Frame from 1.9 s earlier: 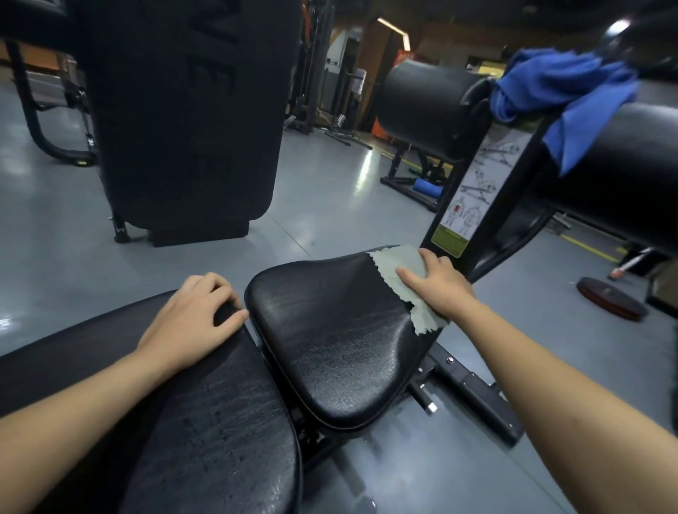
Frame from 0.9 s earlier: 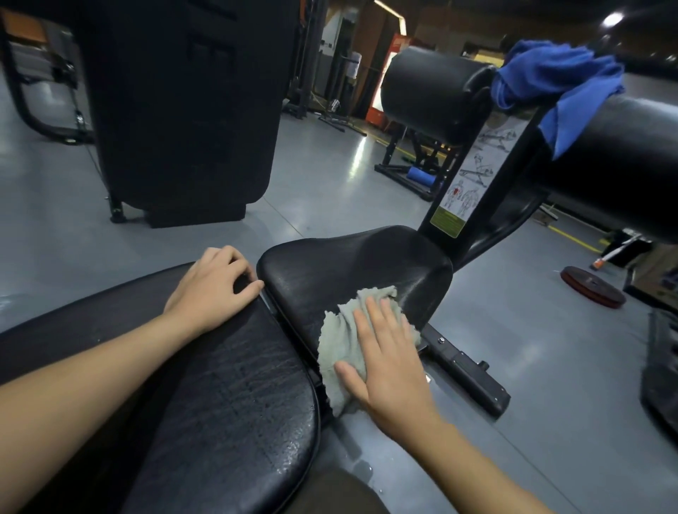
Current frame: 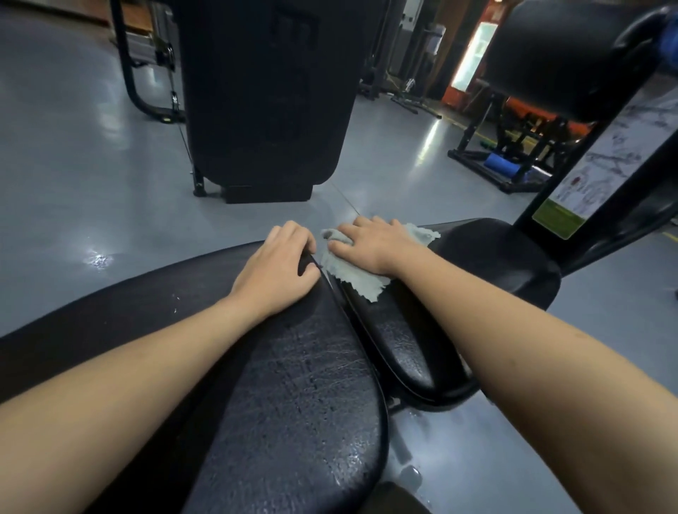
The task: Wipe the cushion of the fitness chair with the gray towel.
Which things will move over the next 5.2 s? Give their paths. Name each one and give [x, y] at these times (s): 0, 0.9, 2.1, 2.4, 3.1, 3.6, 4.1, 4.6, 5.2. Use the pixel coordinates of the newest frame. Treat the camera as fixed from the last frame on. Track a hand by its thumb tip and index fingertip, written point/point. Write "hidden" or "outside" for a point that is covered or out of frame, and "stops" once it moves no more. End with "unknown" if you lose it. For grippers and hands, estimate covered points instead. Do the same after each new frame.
gray towel with scalloped edges: [371, 258] [402, 321] [257, 362] [251, 334] [289, 421] [300, 327] [237, 274] [265, 276] [307, 377]
left hand: [311, 264]/[309, 253] [273, 271]/[276, 259] [122, 384]/[130, 366] [123, 382]/[130, 365] [125, 382]/[125, 367] [121, 382]/[126, 365] [127, 379]/[127, 365] [128, 380]/[130, 367] [122, 385]/[127, 368]
right hand: [331, 242]/[338, 233] [397, 289]/[381, 249] [220, 381]/[238, 307] [190, 338]/[222, 286] [256, 476]/[266, 392] [258, 318]/[272, 270] [191, 264]/[218, 256] [233, 248]/[263, 246] [277, 355]/[320, 304]

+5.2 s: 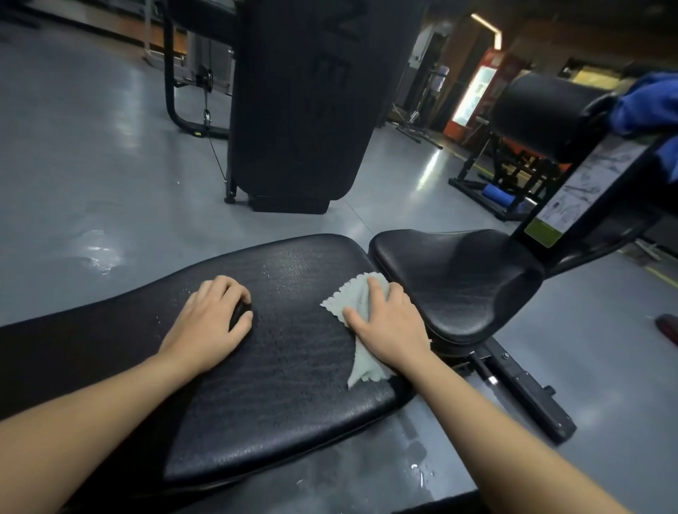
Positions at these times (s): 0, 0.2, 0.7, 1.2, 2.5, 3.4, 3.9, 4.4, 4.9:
gray towel with scalloped edges: [367, 323] [384, 350] [377, 387] [331, 381] [340, 385] [344, 385] [279, 385] [252, 295] [279, 358]
left hand: [250, 314]/[246, 307] [249, 312]/[245, 306] [249, 313]/[245, 304] [249, 312]/[245, 303] [248, 310]/[244, 303] [245, 311]/[241, 303] [171, 334]/[168, 321] [163, 336]/[165, 323] [157, 343]/[158, 330]
right hand: [349, 304]/[375, 275] [371, 333]/[396, 298] [349, 403]/[373, 355] [307, 463]/[287, 360] [336, 466]/[299, 368] [342, 446]/[321, 357] [254, 423]/[234, 349] [217, 298]/[215, 260] [246, 373]/[240, 314]

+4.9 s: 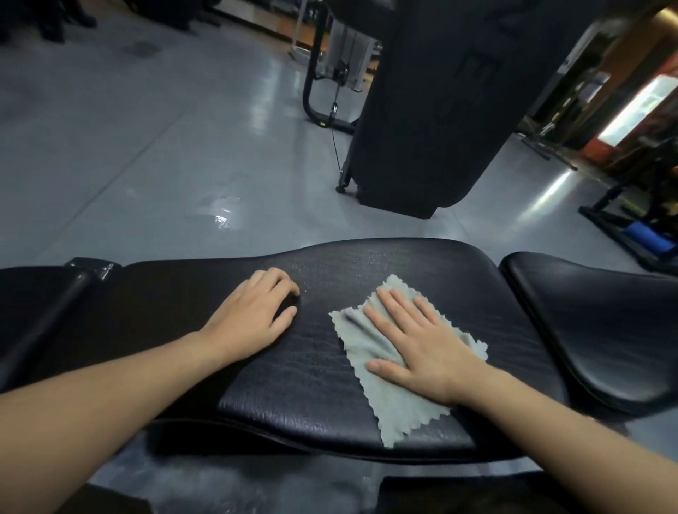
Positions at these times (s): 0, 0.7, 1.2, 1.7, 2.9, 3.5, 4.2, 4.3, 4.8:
gray towel with scalloped edges: [403, 357] [375, 279] [295, 276] [277, 277] [313, 293] [304, 357] [305, 387] [284, 382] [235, 377]
left hand: [295, 308]/[294, 297] [275, 312]/[282, 291] [233, 295]/[240, 278] [196, 299]/[197, 285] [192, 302]/[195, 289] [192, 305]/[195, 287] [183, 313]/[192, 285] [184, 314]/[194, 286] [160, 316]/[167, 291]
right hand: [373, 362]/[368, 302] [346, 273]/[349, 240] [262, 269]/[283, 257] [249, 272]/[277, 263] [283, 290]/[280, 253] [271, 370]/[269, 309] [269, 453]/[267, 364] [250, 445]/[248, 360] [191, 422]/[198, 335]

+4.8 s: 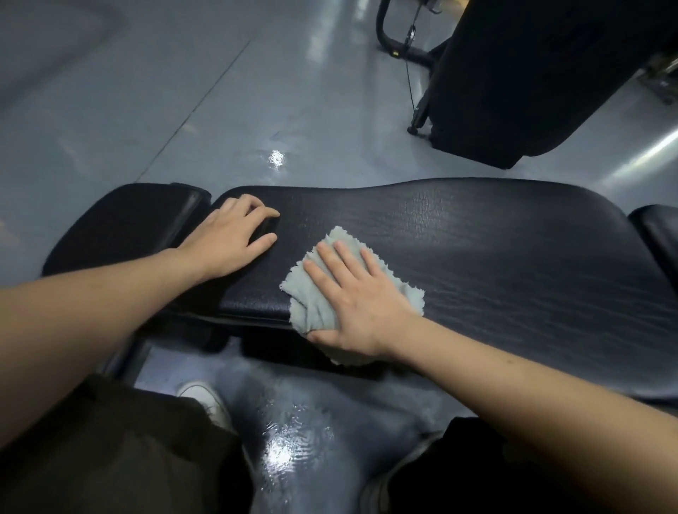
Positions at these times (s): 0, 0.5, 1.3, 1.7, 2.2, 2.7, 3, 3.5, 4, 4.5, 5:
gray towel with scalloped edges: [345, 297] [396, 313] [308, 222] [269, 214] [298, 209] [300, 213] [248, 220] [247, 278] [283, 284] [215, 273] [268, 242]
left hand: [273, 235]/[275, 213] [242, 233]/[239, 212] [248, 229]/[241, 209] [241, 235]/[224, 204] [234, 237]/[213, 206] [220, 237]/[205, 211] [189, 225]/[195, 216] [175, 238]/[185, 220] [169, 234]/[182, 222] [148, 217]/[163, 220] [161, 222]/[168, 221]
right hand: [309, 329]/[311, 255] [369, 354]/[370, 276] [269, 223]/[278, 182] [226, 213]/[241, 181] [274, 202]/[295, 189] [262, 209]/[283, 182] [207, 218]/[223, 191] [243, 325]/[217, 274] [273, 331]/[251, 271] [165, 294]/[173, 245] [233, 244]/[241, 204]

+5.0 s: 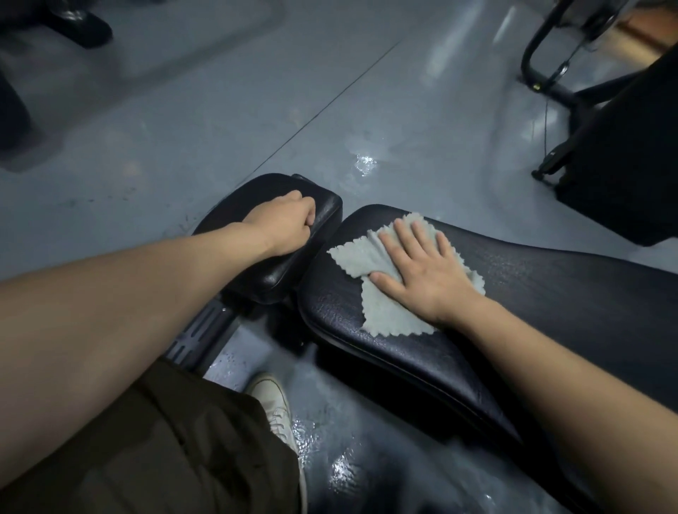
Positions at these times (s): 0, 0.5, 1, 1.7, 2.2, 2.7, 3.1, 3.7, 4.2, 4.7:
gray towel with scalloped edges: [405, 278] [396, 320] [368, 306] [263, 243] [271, 249] [268, 238] [281, 221] [294, 213] [258, 248] [243, 238]
left hand: [303, 224]/[308, 224] [368, 295]/[362, 267] [308, 264]/[314, 257] [215, 195]/[220, 182] [303, 230]/[301, 212] [309, 252]/[297, 207] [316, 240]/[316, 194] [325, 231]/[333, 194] [294, 263]/[277, 227] [268, 226]/[245, 200]
right hand: [373, 271]/[384, 228] [384, 276]/[386, 244] [380, 254]/[369, 247] [316, 198]/[301, 183] [354, 254]/[365, 230] [355, 253]/[363, 232] [356, 255]/[367, 241] stops

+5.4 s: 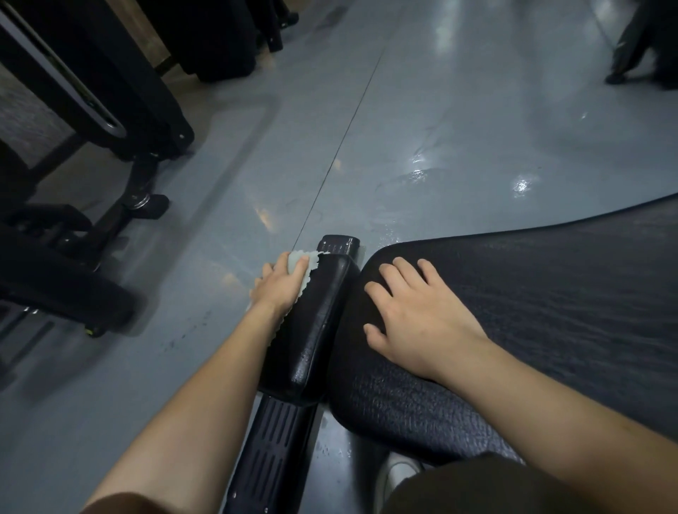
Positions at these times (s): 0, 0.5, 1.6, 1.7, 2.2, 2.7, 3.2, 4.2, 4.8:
gray towel with scalloped edges: [292, 281] [311, 273] [273, 323] [272, 330] [287, 318] [295, 294] [267, 337] [289, 352] [280, 342]
left hand: [303, 257]/[292, 253] [358, 265]/[357, 262] [298, 299]/[283, 277] [297, 314]/[283, 288] [319, 299]/[307, 272] [325, 273]/[315, 252] [290, 310]/[275, 290] [272, 312]/[267, 287] [261, 290]/[249, 289]
right hand: [365, 321]/[374, 282] [362, 320]/[372, 284] [365, 318]/[370, 282] [366, 318]/[371, 282] [364, 320]/[369, 286] [364, 322]/[370, 287] [369, 327]/[375, 294] [301, 332]/[308, 300] [328, 315]/[332, 313]

